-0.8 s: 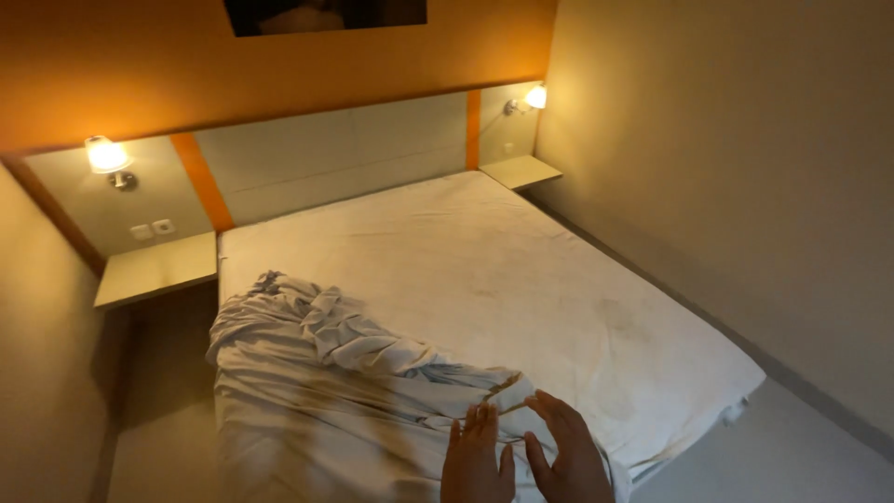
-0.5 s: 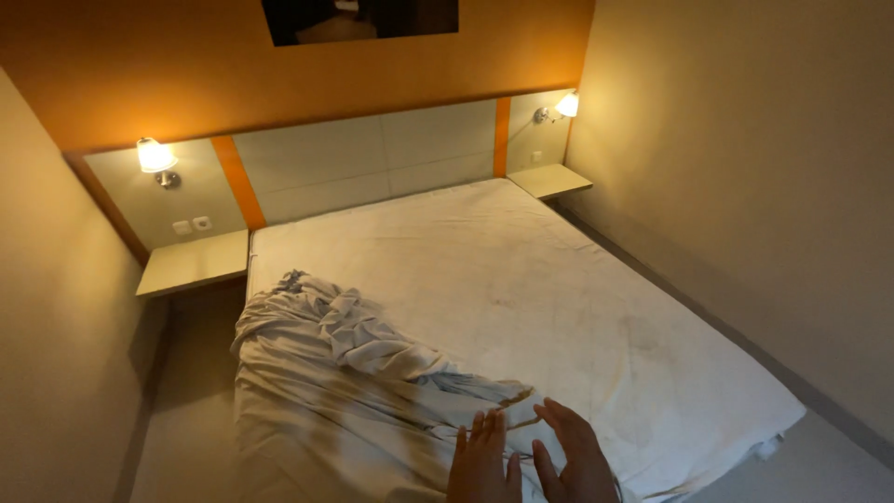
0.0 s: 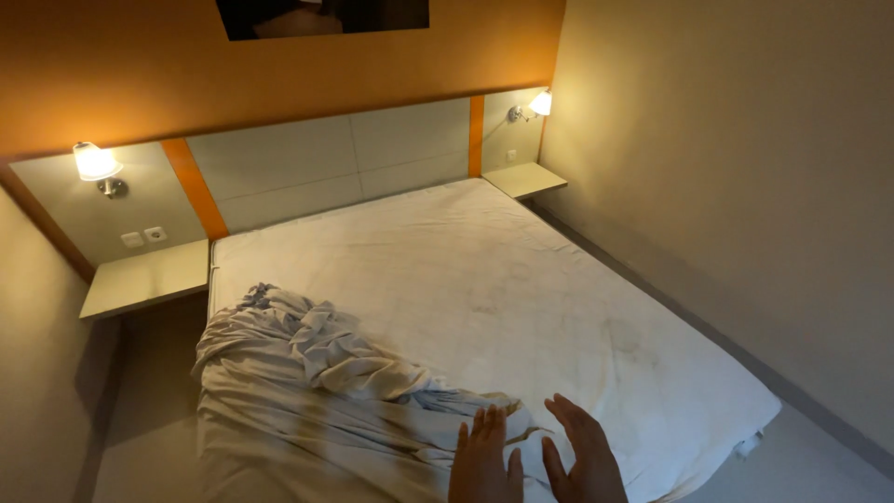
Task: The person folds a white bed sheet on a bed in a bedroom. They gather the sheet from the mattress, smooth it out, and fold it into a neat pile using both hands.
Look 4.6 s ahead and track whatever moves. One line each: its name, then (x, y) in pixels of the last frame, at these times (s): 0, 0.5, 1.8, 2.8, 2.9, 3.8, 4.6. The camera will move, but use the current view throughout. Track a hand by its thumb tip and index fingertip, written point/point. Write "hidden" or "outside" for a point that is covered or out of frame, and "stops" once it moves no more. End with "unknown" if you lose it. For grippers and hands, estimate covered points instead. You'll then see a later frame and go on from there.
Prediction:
left hand: (518, 454)/(495, 409) (492, 412)/(467, 380) (533, 382)/(503, 357) (571, 359)/(536, 345) (570, 362)/(535, 348) (514, 373)/(484, 361) (471, 407)/(447, 399)
right hand: (546, 442)/(550, 404) (527, 397)/(522, 359) (563, 359)/(556, 332) (584, 334)/(572, 309) (581, 336)/(568, 310) (541, 343)/(528, 320) (484, 377)/(470, 359)

